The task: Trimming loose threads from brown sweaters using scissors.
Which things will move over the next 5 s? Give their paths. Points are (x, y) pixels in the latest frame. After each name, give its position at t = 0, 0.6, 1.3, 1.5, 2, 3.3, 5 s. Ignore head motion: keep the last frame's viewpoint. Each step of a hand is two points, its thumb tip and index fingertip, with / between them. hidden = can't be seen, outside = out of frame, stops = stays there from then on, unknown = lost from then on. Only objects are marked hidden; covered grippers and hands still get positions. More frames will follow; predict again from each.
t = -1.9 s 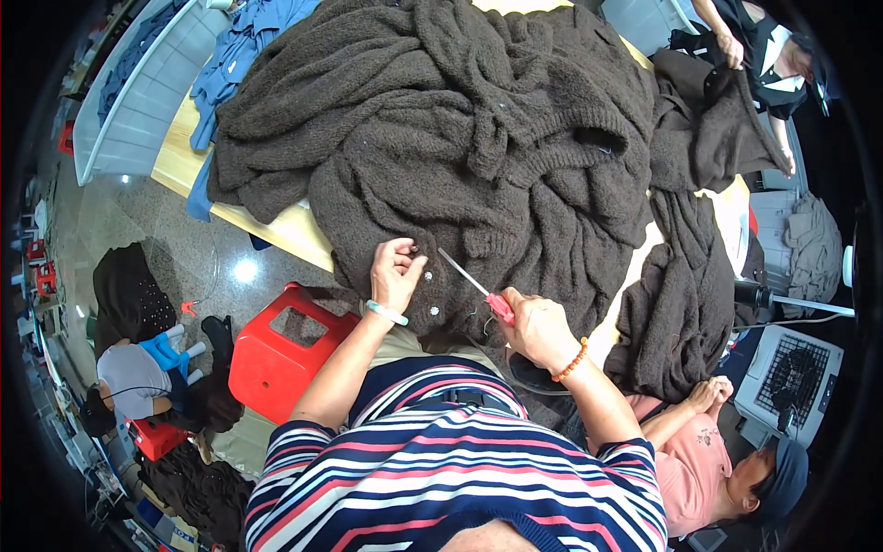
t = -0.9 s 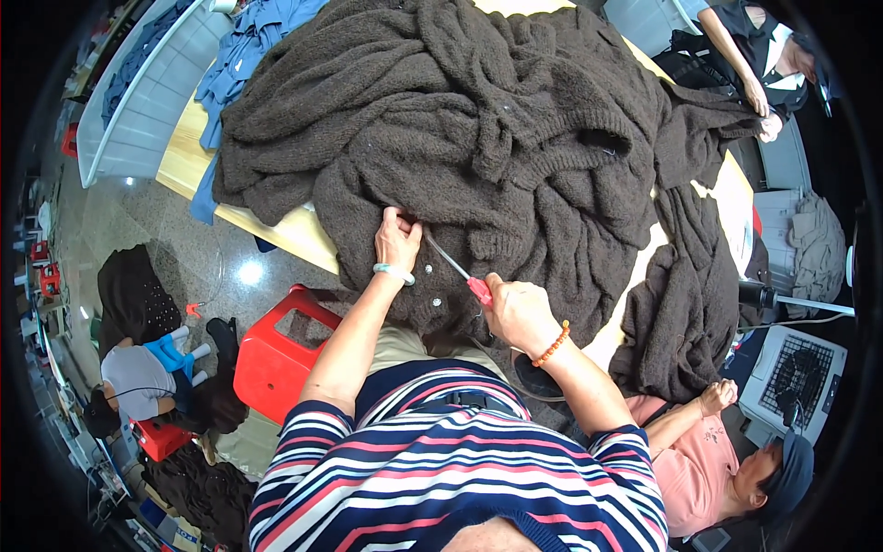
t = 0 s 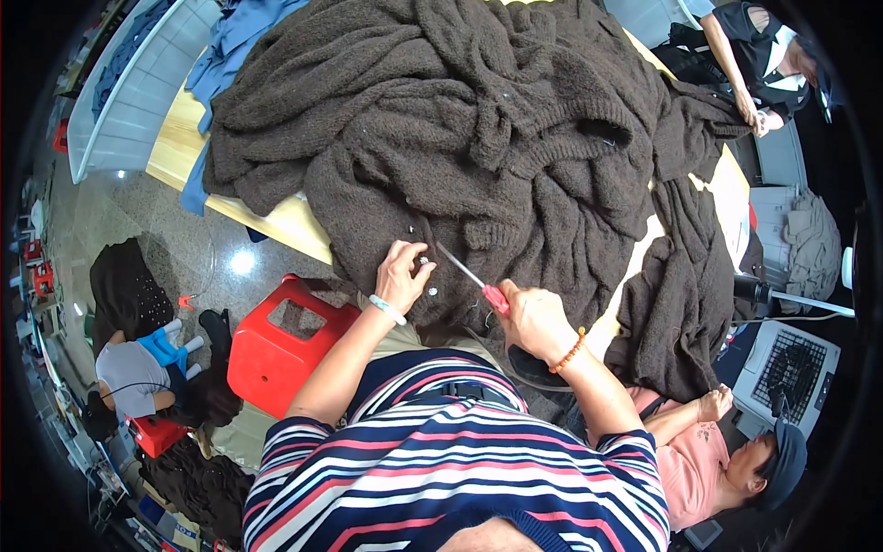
red air blow gun with metal nozzle: (495, 298) (498, 312) (504, 329) (490, 327) (520, 312) (560, 312) (530, 247)
brown knit sweater with buttons: (400, 188) (400, 190) (402, 190) (399, 189) (408, 192) (438, 192) (168, 289)
left hand: (429, 260)/(423, 244) (426, 268)/(420, 253) (432, 295)/(438, 280) (421, 263)/(423, 254) (451, 267)/(437, 242) (453, 293)/(469, 262) unknown
right hand: (499, 306)/(510, 299) (502, 321)/(511, 310) (505, 343)/(515, 336) (499, 334)/(506, 327) (519, 322)/(529, 312) (552, 316)/(564, 312) (524, 256)/(534, 247)

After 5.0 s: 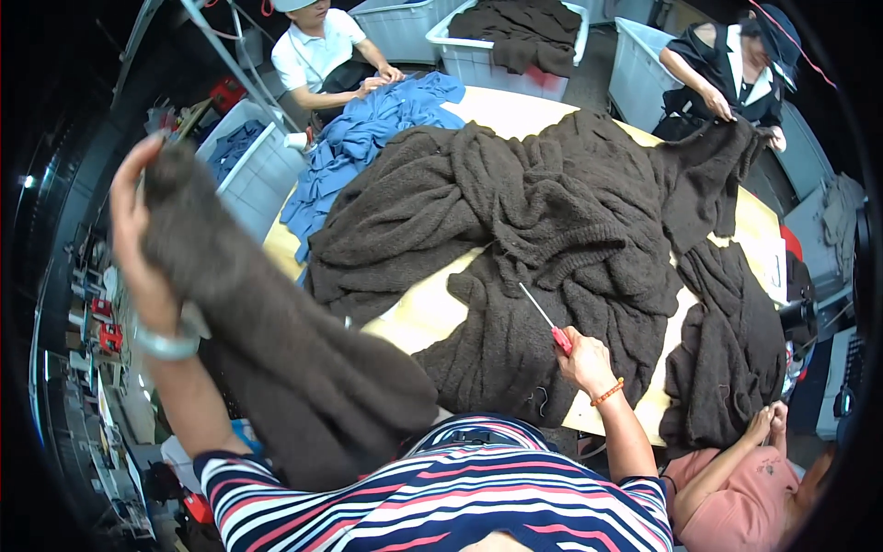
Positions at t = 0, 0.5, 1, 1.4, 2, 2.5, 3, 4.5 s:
red air blow gun with metal nozzle: (561, 339) (594, 332) (589, 241) (618, 310) (582, 360) (524, 314) (536, 338) (534, 359)
brown knit sweater with buttons: (290, 359) (300, 69) (404, 178) stops
brown knit sweater with ribbed hem: (545, 214) (545, 214) (536, 216) (522, 231) (528, 256) (527, 249) (528, 250) (520, 258)
left hand: (135, 183)/(143, 145) (108, 124)/(97, 104) (462, 264)/(452, 250) (474, 228)/(478, 220) (494, 271)/(468, 258) (481, 275)/(484, 265) (482, 292)/(485, 287) (483, 307)/(486, 302)
right hand: (557, 347)/(564, 339) (588, 333)/(593, 326) (576, 247)/(589, 234) (594, 315)/(597, 309) (572, 364)/(582, 346) (523, 319)/(536, 321) (532, 343)/(543, 341) (535, 371)/(545, 363)

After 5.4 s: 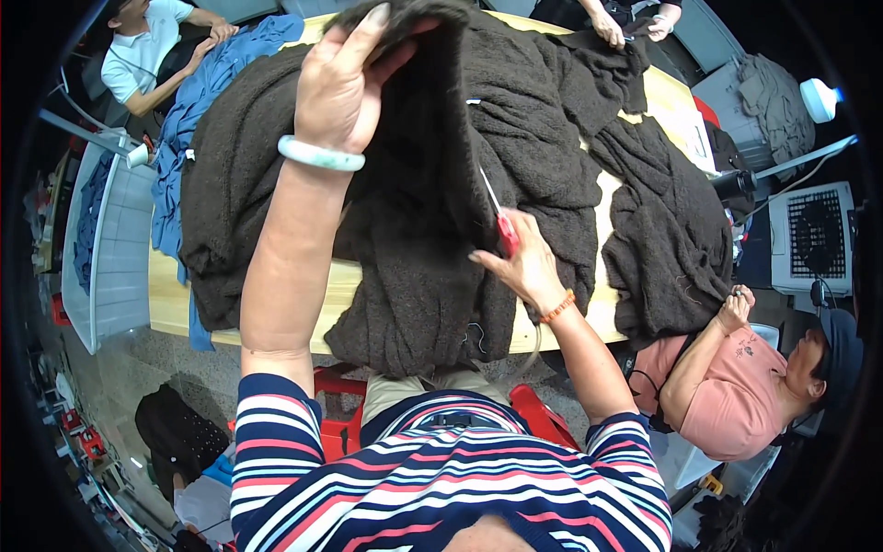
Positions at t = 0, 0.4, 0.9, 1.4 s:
red air blow gun with metal nozzle: (508, 233) (522, 214) (588, 215) (681, 203)
brown knit sweater with ribbed hem: (421, 124) (469, 133) (486, 128) (532, 105)
left hand: (375, 13)/outside outside (487, 275)/(480, 224) (474, 235)/(477, 177)
right hand: (479, 255)/(503, 212) (466, 166)/(461, 151) (561, 154)/(548, 149) (665, 132)/(638, 77)

